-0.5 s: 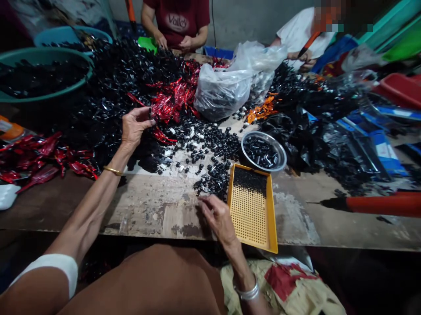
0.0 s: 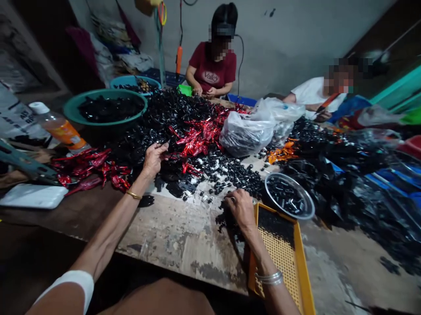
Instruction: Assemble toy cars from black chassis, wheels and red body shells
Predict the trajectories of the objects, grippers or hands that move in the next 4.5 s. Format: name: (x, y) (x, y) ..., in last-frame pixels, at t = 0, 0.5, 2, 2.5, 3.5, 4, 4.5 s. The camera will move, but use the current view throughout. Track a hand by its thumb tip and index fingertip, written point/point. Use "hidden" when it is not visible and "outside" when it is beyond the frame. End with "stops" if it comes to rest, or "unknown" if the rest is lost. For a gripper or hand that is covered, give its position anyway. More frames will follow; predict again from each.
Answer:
black toy car chassis frame: (162, 147) (168, 167) (185, 232) (165, 219) (149, 219) (175, 220) (177, 220)
black oval base plate: hidden hidden (173, 189) (173, 189) (174, 190) (174, 209) (174, 209)
left hand: (171, 144)/(164, 148) (175, 161)/(168, 161) (180, 241)/(181, 233) (160, 229)/(160, 221) (145, 228)/(143, 222) (172, 230)/(168, 222) (174, 230)/(170, 222)
right hand: (228, 196)/(228, 197) (220, 206)/(220, 205) (197, 236)/(195, 219) (189, 201)/(186, 199) (179, 208)/(180, 202) (224, 216)/(224, 215) (216, 204)/(216, 205)

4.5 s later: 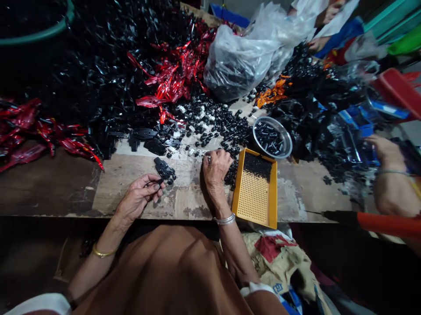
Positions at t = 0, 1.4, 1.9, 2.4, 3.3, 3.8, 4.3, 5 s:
black toy car chassis frame: (166, 178) (163, 178) (165, 179) (165, 178) (174, 189) (176, 191) (177, 192) (176, 196)
small black wheel axle: hidden (184, 192) (185, 190) (182, 188) (177, 187) (179, 188) (180, 189) (180, 193)
left hand: (163, 188)/(158, 181) (160, 186)/(156, 180) (160, 186)/(157, 181) (160, 185)/(156, 180) (165, 192)/(167, 188) (169, 194)/(171, 190) stops
right hand: (206, 155)/(206, 156) (196, 182)/(192, 182) (185, 192)/(184, 190) (186, 190)/(179, 184) (178, 198)/(181, 186) (176, 197)/(178, 187) (177, 198)/(178, 188) (176, 200)/(178, 190)

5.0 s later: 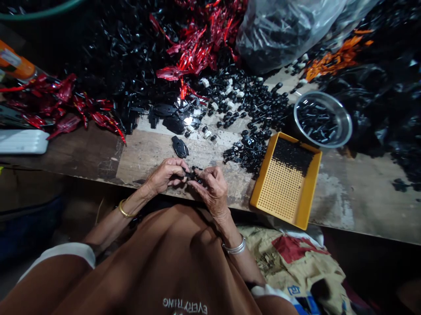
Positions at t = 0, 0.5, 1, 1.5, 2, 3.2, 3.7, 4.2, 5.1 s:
black toy car chassis frame: (191, 176) (195, 180) (195, 180) (192, 184) (193, 184) (194, 187) (196, 186) (206, 177) (217, 173)
small black wheel axle: (195, 173) (194, 177) (196, 179) (195, 183) (195, 182) (196, 186) (197, 186) hidden hidden
left hand: (184, 174)/(187, 171) (192, 178)/(186, 177) (191, 183)/(187, 181) (192, 180)/(188, 180) (194, 180)/(189, 181) (192, 190)/(189, 191) (188, 193)/(183, 196) (189, 188)/(197, 187) (122, 129)/(137, 123)
right hand: (190, 180)/(193, 171) (192, 185)/(195, 173) (197, 183)/(191, 179) (200, 178)/(196, 178) (200, 179)/(197, 178) (196, 189)/(195, 193) (207, 180)/(195, 189) (200, 179)/(204, 181) (221, 174)/(221, 173)

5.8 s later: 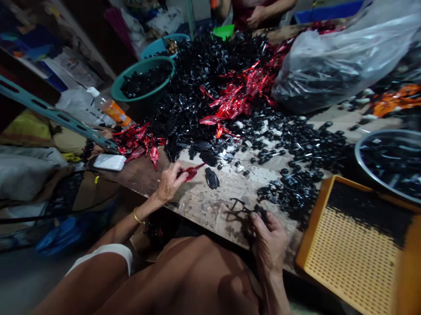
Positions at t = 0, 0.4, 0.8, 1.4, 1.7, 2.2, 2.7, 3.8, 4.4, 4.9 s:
black toy car chassis frame: (249, 212) (251, 212) (245, 215) (240, 215) (239, 215) (238, 217) (236, 214) (233, 214) (232, 216) (228, 214)
red toy car body shell: (191, 172) (227, 205) (224, 209) (222, 213) (221, 213) (220, 212) (220, 212) (218, 212) stops
left hand: (186, 172)/(186, 172) (222, 207)/(229, 206) (213, 216)/(230, 206) (210, 217)/(229, 210) (210, 217)/(229, 212) (229, 218)/(227, 212) (229, 217)/(227, 213) (219, 218)/(220, 212) stops
right hand: (249, 210)/(253, 216) (250, 212)/(252, 216) (246, 218)/(252, 227) (242, 214)/(244, 219) (242, 212)/(244, 216) (242, 218)/(242, 219) (240, 216)/(249, 215) (230, 217)/(234, 221) (228, 217)/(232, 222) (225, 214)/(229, 204)

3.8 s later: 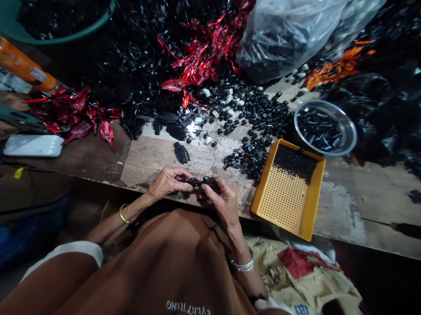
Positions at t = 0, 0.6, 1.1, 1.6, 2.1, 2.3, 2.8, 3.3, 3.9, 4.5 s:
black toy car chassis frame: (205, 182) (204, 184) (201, 183) (197, 176) (166, 171) (161, 177) (155, 173) stops
red toy car body shell: (191, 182) (191, 182) (188, 181) (183, 169) (156, 162) (149, 164) (140, 162) stops
black oval base plate: hidden hidden hidden (176, 130) (176, 130) (176, 130) (174, 129) (165, 142) stops
left hand: (192, 188)/(193, 182) (192, 187)/(194, 182) (190, 187)/(192, 183) (188, 176)/(186, 152) (157, 167)/(163, 157) (147, 164)/(154, 157) (137, 161)/(147, 155) stops
right hand: (203, 185)/(206, 188) (200, 185)/(204, 189) (198, 183)/(201, 174) (196, 178)/(196, 181) (167, 168)/(170, 174) (165, 165)/(168, 176) (185, 131)/(185, 132) (192, 133)/(190, 129) (201, 125)/(202, 125) (211, 121)/(214, 123)

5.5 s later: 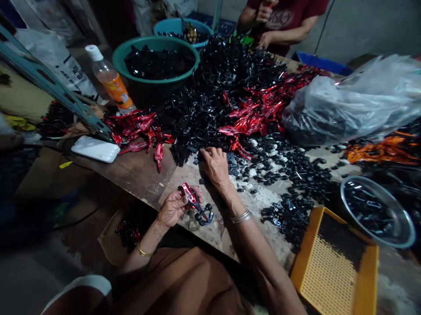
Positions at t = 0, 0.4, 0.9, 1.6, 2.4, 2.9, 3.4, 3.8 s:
black toy car chassis frame: (202, 213) (202, 218) (203, 218) (196, 211) (202, 216) (201, 219) (220, 224) (208, 222)
red toy car body shell: (190, 195) (190, 198) (191, 198) (188, 193) (195, 194) (195, 196) (217, 201) (203, 197)
left hand: (190, 198)/(196, 189) (189, 201)/(197, 192) (192, 201)/(198, 193) (189, 194)/(192, 186) (196, 193)/(202, 183) (203, 196)/(201, 195) (235, 208)/(226, 205) (218, 200)/(207, 200)
right hand: (204, 160)/(201, 149) (178, 162)/(174, 160) (227, 146)/(224, 145) (266, 204)/(262, 200) (247, 209)/(241, 208) (217, 201)/(219, 195) (237, 200)/(231, 197) (242, 212)/(231, 206)

